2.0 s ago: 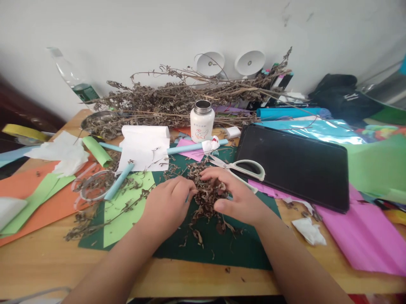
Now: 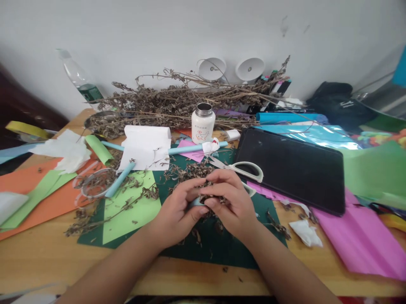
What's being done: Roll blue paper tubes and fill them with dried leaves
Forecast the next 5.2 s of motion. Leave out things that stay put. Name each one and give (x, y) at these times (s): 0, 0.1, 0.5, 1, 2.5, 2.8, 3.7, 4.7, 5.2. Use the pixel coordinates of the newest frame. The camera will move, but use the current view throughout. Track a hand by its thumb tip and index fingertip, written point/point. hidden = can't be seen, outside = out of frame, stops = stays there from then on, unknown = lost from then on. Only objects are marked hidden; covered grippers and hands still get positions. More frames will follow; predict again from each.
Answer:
short light blue paper tube: (196, 202) (194, 201) (192, 199) (192, 203) (194, 208) (187, 205) (195, 213) (193, 214) (194, 205)
pinch of dried leaves: (208, 198) (206, 198) (201, 195) (200, 201) (201, 206) (200, 205) hidden hidden hidden
left hand: (204, 207)/(204, 184) (200, 207)/(199, 185) (197, 203)/(195, 192) (200, 207)/(198, 191) (202, 216)/(197, 205) (191, 207)/(194, 206) (202, 221)/(199, 206) (199, 219)/(199, 198) (197, 211)/(198, 197)
right hand: (206, 200)/(200, 195) (205, 202)/(196, 192) (208, 196)/(198, 192) (209, 204)/(199, 208) (208, 212)/(207, 213) (210, 207)/(203, 207) (209, 221)/(200, 217) (214, 216)/(201, 215) (205, 204)/(202, 205)

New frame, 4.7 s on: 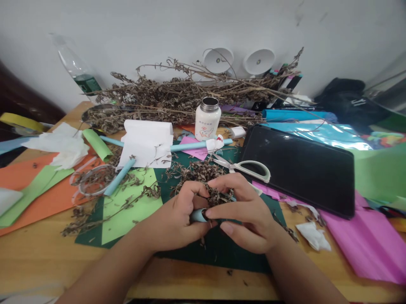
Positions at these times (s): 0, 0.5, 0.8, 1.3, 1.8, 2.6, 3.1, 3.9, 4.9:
short light blue paper tube: (199, 216) (200, 206) (202, 211) (194, 197) (198, 202) (184, 182) (198, 197) (189, 192) (195, 194)
left hand: (205, 222)/(206, 200) (202, 213)/(204, 198) (203, 213)/(205, 207) (200, 199)/(201, 194) (203, 204)/(203, 198) (193, 183)/(188, 183) (208, 203)/(205, 190) (201, 192)/(194, 202) (200, 192)/(203, 177)
right hand: (224, 221)/(209, 219) (213, 207)/(210, 208) (213, 209)/(214, 210) (212, 212)/(200, 201) (218, 209)/(206, 205) (212, 207)/(209, 190) (219, 195)/(217, 195) (207, 207)/(205, 180) (236, 181)/(220, 165)

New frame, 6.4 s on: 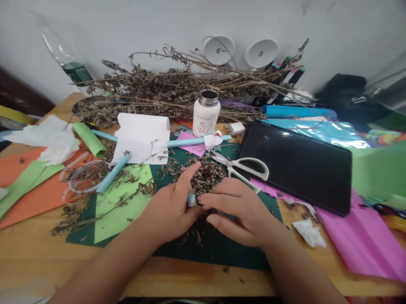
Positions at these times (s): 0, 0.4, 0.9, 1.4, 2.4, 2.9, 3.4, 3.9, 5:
small bunch of dried leaves: hidden hidden hidden hidden hidden (209, 203) (233, 178) (224, 180) (230, 202)
left hand: (203, 201)/(198, 164) (201, 197)/(194, 163) (202, 202)/(202, 168) (201, 204)/(203, 169) (197, 198)/(201, 169) (182, 183)/(169, 200) (204, 211)/(192, 209) (205, 199)/(196, 211) (209, 212)/(195, 220)
right hand: (209, 217)/(200, 208) (213, 199)/(207, 185) (206, 204)/(204, 202) (211, 212)/(203, 210) (210, 204)/(204, 196) (206, 202)/(204, 196) (220, 184)/(223, 180) (219, 184)/(217, 174) (203, 216)/(218, 210)

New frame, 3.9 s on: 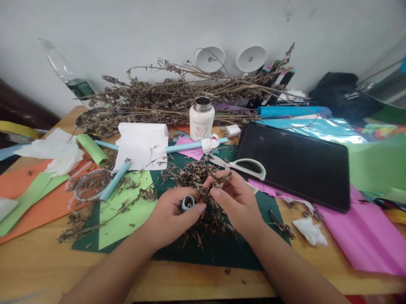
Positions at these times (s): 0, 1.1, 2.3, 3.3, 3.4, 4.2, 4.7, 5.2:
short light blue paper tube: (187, 203) (188, 203) (130, 157) (205, 202) (205, 203) (202, 201) (198, 198) (194, 196)
small bunch of dried leaves: (218, 182) (224, 203) (241, 173) (225, 201) (222, 204) (214, 196) (214, 197) (210, 198)
left hand: (202, 202)/(194, 213) (206, 214)/(193, 222) (151, 158)/(134, 149) (209, 209)/(219, 190) (208, 209)/(217, 188) (202, 207)/(210, 189) (198, 203)/(206, 199) (197, 197)/(201, 194)
right hand: (214, 186)/(211, 177) (199, 218)/(213, 211) (242, 162)/(239, 171) (210, 204)/(215, 208) (208, 209)/(214, 212) (214, 196)/(215, 192) (211, 194)/(210, 197) (210, 199)/(203, 195)

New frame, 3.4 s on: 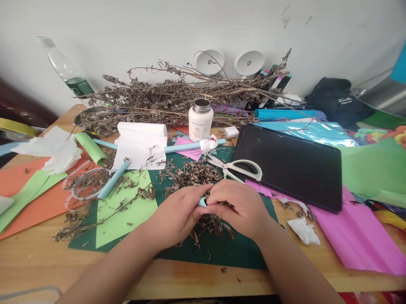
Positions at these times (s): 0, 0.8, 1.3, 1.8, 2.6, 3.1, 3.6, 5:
short light blue paper tube: (202, 202) (200, 201) (196, 198) (191, 195) (193, 195) (197, 199) (197, 204) (194, 206)
small bunch of dried leaves: (219, 203) (211, 195) (211, 196) (207, 197) (212, 196) (216, 195) (216, 199) hidden
left hand: (205, 208)/(214, 188) (199, 206)/(208, 189) (196, 203)/(204, 198) (194, 196)/(199, 193) (197, 195)/(201, 196) (199, 205)/(208, 187) (198, 210)/(204, 199) (199, 213)/(203, 202)
right hand: (205, 207)/(211, 211) (212, 195)/(212, 191) (209, 193)/(207, 196) (207, 199)/(201, 194) (207, 199)/(195, 196) (211, 196)/(207, 197) (209, 201)/(205, 202) (206, 217)/(202, 220)

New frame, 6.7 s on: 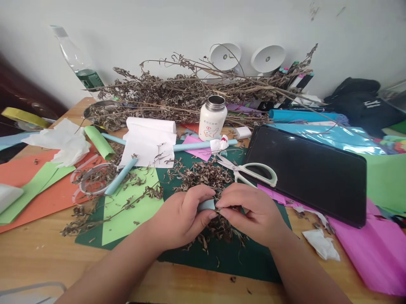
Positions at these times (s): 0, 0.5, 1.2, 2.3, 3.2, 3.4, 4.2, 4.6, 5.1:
left hand: (211, 212)/(213, 195) (210, 208)/(213, 203) (211, 211)/(211, 201) (212, 213)/(211, 204) (212, 212)/(211, 201) (210, 208)/(211, 201) (208, 209)/(218, 208) (209, 210)/(206, 215) (212, 215)/(210, 219)
right hand: (222, 208)/(217, 213) (224, 206)/(212, 207) (224, 203)/(216, 207) (218, 208)/(214, 209) (217, 204)/(218, 205) (218, 202)/(210, 203) (218, 204)/(220, 207) (216, 201)/(221, 201) (220, 209)/(228, 211)

